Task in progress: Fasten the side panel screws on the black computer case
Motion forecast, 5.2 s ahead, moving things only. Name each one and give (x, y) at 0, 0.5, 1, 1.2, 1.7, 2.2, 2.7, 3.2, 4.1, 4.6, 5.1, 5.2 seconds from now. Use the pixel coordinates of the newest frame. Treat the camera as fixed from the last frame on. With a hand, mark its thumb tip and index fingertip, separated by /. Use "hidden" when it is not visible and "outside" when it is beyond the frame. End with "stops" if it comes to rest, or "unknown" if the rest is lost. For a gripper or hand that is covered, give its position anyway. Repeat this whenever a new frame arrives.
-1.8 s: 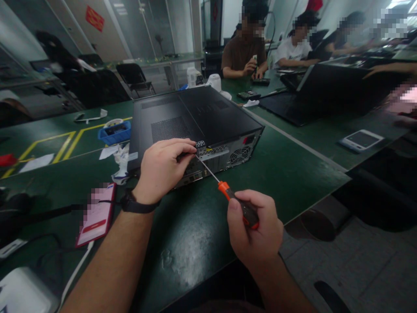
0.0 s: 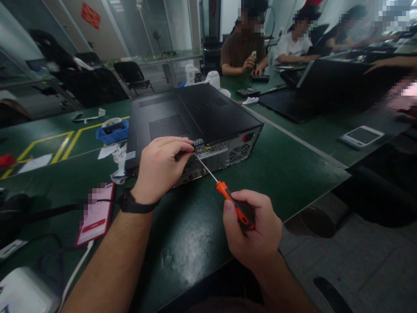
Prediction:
right hand: (230, 203)/(234, 197) (229, 205)/(232, 198) (229, 203)/(236, 195) (229, 206)/(231, 199) (229, 206)/(232, 198) (229, 200)/(236, 193) (229, 204)/(231, 198) (230, 207)/(233, 200) (233, 203)/(237, 197) (234, 202)/(238, 196) (236, 198)/(241, 193) (238, 199)/(243, 193)

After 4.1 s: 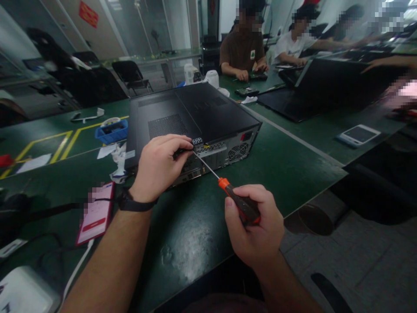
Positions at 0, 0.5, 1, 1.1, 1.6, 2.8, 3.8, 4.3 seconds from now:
orange and black screwdriver: (227, 188) (228, 187) (229, 187) (231, 189) (236, 191) (231, 195) (229, 193) (227, 192)
right hand: (232, 200)/(235, 195) (232, 200)/(237, 194) (235, 196)/(240, 190) (236, 197)/(242, 191) (242, 202)/(249, 196) (235, 205)/(240, 200) (233, 204)/(237, 197) (232, 204)/(237, 196)

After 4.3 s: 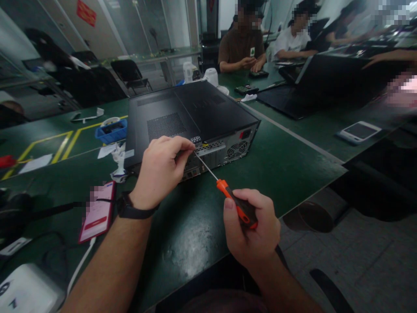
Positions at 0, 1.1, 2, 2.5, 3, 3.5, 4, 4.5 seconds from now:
left hand: (188, 149)/(192, 151) (189, 150)/(193, 150) (187, 150)/(190, 147) (187, 151)/(190, 146) (187, 152)/(190, 146) (185, 152)/(189, 144) (184, 152)/(189, 143) (184, 154)/(186, 141)
right hand: (230, 201)/(234, 194) (230, 200)/(235, 193) (229, 200)/(234, 194) (230, 200)/(234, 193) (230, 199)/(234, 193) (229, 198)/(234, 192) (227, 196)/(232, 189) (226, 200)/(224, 194)

